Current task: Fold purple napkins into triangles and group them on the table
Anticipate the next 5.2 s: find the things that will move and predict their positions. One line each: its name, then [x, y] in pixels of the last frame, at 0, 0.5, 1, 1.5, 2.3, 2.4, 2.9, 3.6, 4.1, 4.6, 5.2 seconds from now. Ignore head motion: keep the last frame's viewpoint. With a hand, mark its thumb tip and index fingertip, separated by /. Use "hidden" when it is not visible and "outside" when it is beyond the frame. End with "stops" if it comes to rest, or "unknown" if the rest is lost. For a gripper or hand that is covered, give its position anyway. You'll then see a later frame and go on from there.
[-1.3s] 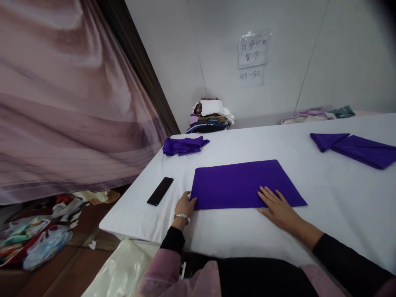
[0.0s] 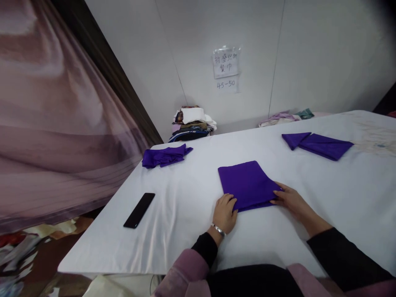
left hand: [234, 210]/[238, 199] [232, 211]/[235, 207] [231, 213]/[233, 212] [246, 216]/[243, 202] [239, 191]/[236, 181] [236, 184]/[232, 175] [231, 174]/[222, 168] [230, 175]/[228, 170] [232, 211]/[234, 209] [228, 210]/[231, 213] [243, 212]/[240, 197]
right hand: [272, 190]/[269, 181] [279, 195]/[276, 185] [279, 195]/[279, 188] [266, 209]/[260, 194] [252, 218]/[244, 196] [242, 221]/[234, 200] [238, 226]/[230, 202] [236, 225]/[230, 200] [285, 197]/[277, 192] [285, 199]/[277, 196] [248, 218]/[243, 197]

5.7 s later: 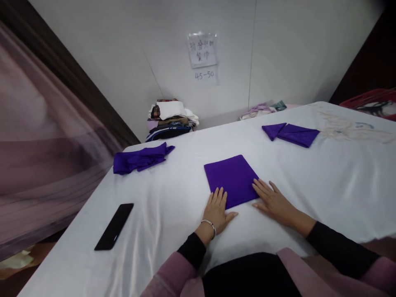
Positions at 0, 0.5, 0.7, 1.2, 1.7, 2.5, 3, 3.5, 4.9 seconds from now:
left hand: [236, 213]/[227, 192] [237, 214]/[226, 193] [235, 200]/[225, 186] [225, 174]/[214, 166] [214, 164]/[203, 160] [232, 202]/[224, 186] [233, 212]/[226, 191] [233, 213]/[226, 191] [218, 201]/[222, 202]
right hand: [253, 205]/[249, 184] [231, 201]/[227, 185] [231, 201]/[227, 184] [232, 201]/[227, 185] [231, 201]/[227, 185] [225, 189]/[221, 176] [201, 185]/[197, 173] [197, 164]/[198, 156] [233, 160]/[233, 157]

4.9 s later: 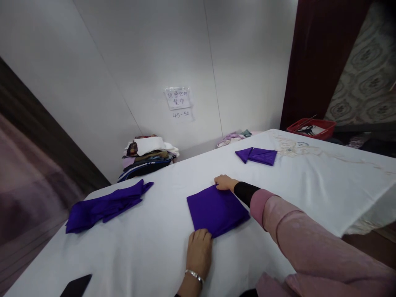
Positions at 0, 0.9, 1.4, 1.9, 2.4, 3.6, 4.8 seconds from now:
purple cloth napkin: [217, 210] [207, 220] [209, 223] stops
left hand: [206, 240]/[211, 240] [194, 249]/[205, 243] [198, 243]/[201, 231] [200, 239]/[204, 230] [196, 222]/[184, 215] [182, 245]/[183, 240] [215, 256]/[205, 238]
right hand: [216, 188]/[216, 185] [230, 199]/[227, 198] [235, 211]/[226, 203] [191, 232]/[186, 217] [194, 216]/[192, 204] [212, 264]/[200, 248] [245, 228]/[237, 207]

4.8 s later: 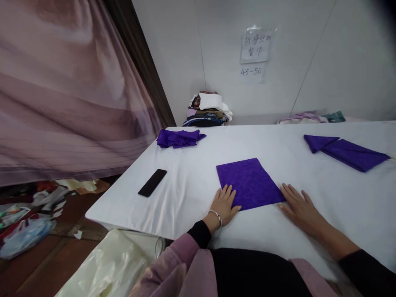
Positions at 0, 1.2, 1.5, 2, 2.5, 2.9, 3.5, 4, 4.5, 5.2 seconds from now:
purple cloth napkin: [249, 183] [249, 183] [249, 183] [249, 183] [249, 183] [249, 184] [248, 184] [239, 192] stops
left hand: [241, 206]/[236, 190] [233, 179]/[226, 171] [231, 180]/[225, 171] [232, 179]/[225, 170] [232, 179]/[225, 170] [223, 179]/[222, 173] [232, 201]/[229, 202] [209, 194]/[208, 188] [209, 195]/[207, 187] [208, 192]/[211, 193]
right hand: [278, 205]/[277, 186] [250, 164]/[254, 156] [230, 180]/[229, 169] [254, 173]/[258, 164] [265, 192]/[265, 179] [283, 191]/[281, 180] [268, 198]/[263, 190] [251, 206]/[247, 198] [225, 166]/[226, 166] [213, 188]/[209, 177]

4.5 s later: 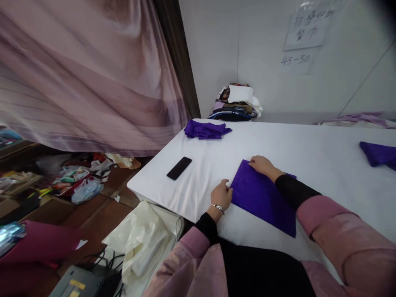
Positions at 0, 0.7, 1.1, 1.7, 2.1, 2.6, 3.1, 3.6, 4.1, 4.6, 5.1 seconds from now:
left hand: [230, 189]/[230, 181] [230, 186]/[232, 187] [230, 186]/[232, 187] [230, 186]/[232, 187] [230, 185]/[233, 182] [245, 199]/[233, 182] [246, 182]/[237, 169] [260, 169]/[258, 162] [260, 170]/[257, 162] [261, 169]/[257, 160] [249, 203]/[243, 183]
right hand: [250, 163]/[250, 164] [235, 183]/[232, 171] [242, 166]/[242, 158] [238, 177]/[236, 165] [240, 172]/[239, 162] unknown

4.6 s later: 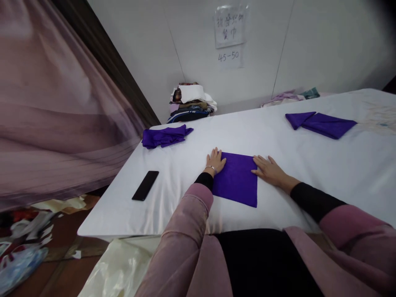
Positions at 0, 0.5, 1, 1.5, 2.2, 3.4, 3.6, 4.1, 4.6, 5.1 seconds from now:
left hand: [226, 159]/[221, 151] [223, 193]/[215, 177] [203, 197]/[197, 185] [218, 194]/[209, 180] [219, 195]/[209, 181] [229, 192]/[222, 177] [228, 192]/[222, 176] [231, 179]/[225, 168] [234, 155]/[233, 148] unknown
right hand: [252, 172]/[251, 159] [254, 171]/[251, 159] [255, 171]/[252, 160] [211, 190]/[204, 178] [214, 159]/[212, 153] [248, 175]/[244, 165] [262, 172]/[259, 160] [255, 169]/[252, 156] [234, 160]/[234, 151] [235, 162]/[234, 152]

